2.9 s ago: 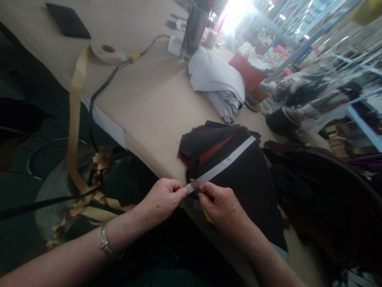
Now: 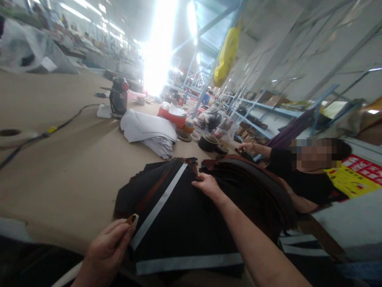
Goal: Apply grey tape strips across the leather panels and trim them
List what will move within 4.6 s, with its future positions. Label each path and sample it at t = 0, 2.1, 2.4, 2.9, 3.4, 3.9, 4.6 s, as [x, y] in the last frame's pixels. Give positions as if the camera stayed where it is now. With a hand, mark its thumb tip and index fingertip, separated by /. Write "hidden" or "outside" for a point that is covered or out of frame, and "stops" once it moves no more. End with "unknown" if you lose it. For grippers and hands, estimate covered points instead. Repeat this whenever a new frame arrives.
small cutter blade with yellow handle: [198, 177] [380, 277] [262, 231] [207, 195] [203, 180] [201, 176] [195, 233]
grey tape strip with tan backing: [133, 220] hidden hidden [159, 229] [159, 232] [174, 237] [184, 241]
black leather panel: [185, 223] [331, 283] stops
black leather panel: hidden [177, 208] [177, 208] [180, 210] [177, 210] [178, 203] [182, 199]
right hand: [192, 183]/[195, 180] [357, 266]/[367, 278] [261, 234]/[255, 228] [201, 201]/[204, 197] [198, 188]/[199, 187] [195, 184]/[194, 183] [188, 245]/[187, 245]

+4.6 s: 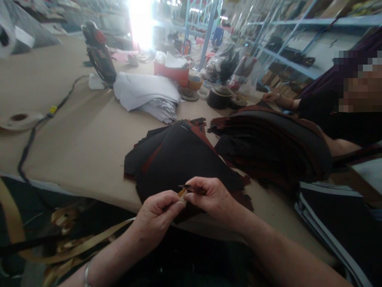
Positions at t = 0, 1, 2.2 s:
small cutter blade with yellow handle: [192, 189] [201, 193] [246, 173]
grey tape strip with tan backing: [182, 195] [191, 201] [194, 189]
left hand: [184, 203]/[181, 216] [197, 205]/[193, 214] [182, 190]/[166, 201]
right hand: [185, 199]/[185, 198] [194, 202]/[196, 203] [242, 179]/[241, 179]

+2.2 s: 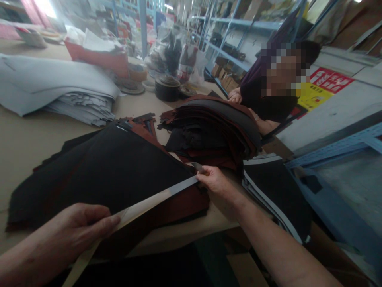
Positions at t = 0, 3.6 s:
small cutter blade with yellow handle: [199, 168] [186, 174]
grey tape strip with tan backing: [140, 208] [40, 275]
right hand: [195, 177]/[195, 176] [175, 190]/[184, 179]

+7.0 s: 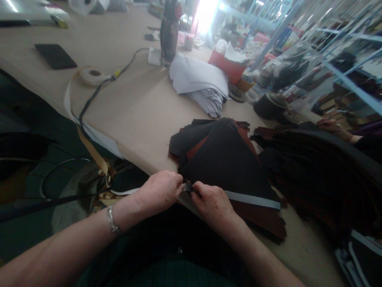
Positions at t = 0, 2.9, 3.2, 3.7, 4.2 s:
small cutter blade with yellow handle: [190, 187] [352, 156] [301, 161] [261, 167] [256, 161]
grey tape strip with tan backing: [183, 188] [203, 175] [209, 179] [205, 178] [205, 178]
left hand: [183, 183]/[177, 193] [205, 178]/[193, 180] [211, 181]/[197, 185] [205, 178]/[195, 183] [206, 178]/[194, 184]
right hand: [194, 193]/[194, 197] [327, 153]/[335, 145] [285, 161]/[279, 156] [251, 170]/[253, 166] [247, 167]/[252, 167]

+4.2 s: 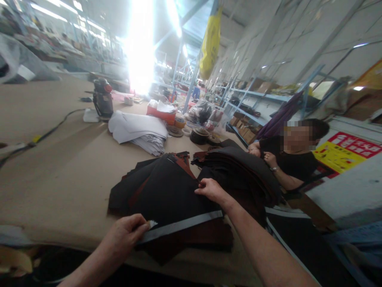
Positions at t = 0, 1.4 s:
small cutter blade with yellow handle: [200, 185] [209, 201]
grey tape strip with tan backing: [152, 224] [146, 230]
black leather panel: [170, 199] [170, 211]
left hand: [151, 224]/[143, 236] [144, 230]/[137, 239]
right hand: [195, 193]/[199, 191] [205, 211]/[210, 210]

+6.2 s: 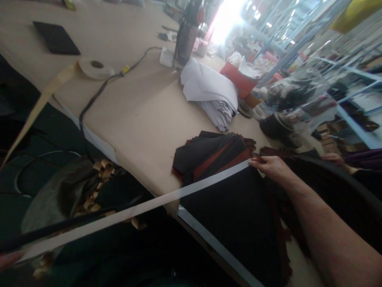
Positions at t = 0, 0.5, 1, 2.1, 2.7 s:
small cutter blade with yellow handle: [259, 159] [190, 187] [196, 182] [188, 211] [185, 207]
grey tape strip with tan backing: [140, 209] [126, 216] [151, 209] [175, 196] [176, 193]
right hand: [249, 163]/[250, 163] [188, 190]/[187, 189] [196, 188]/[196, 195] [185, 200]/[182, 181] [184, 200]/[180, 182]

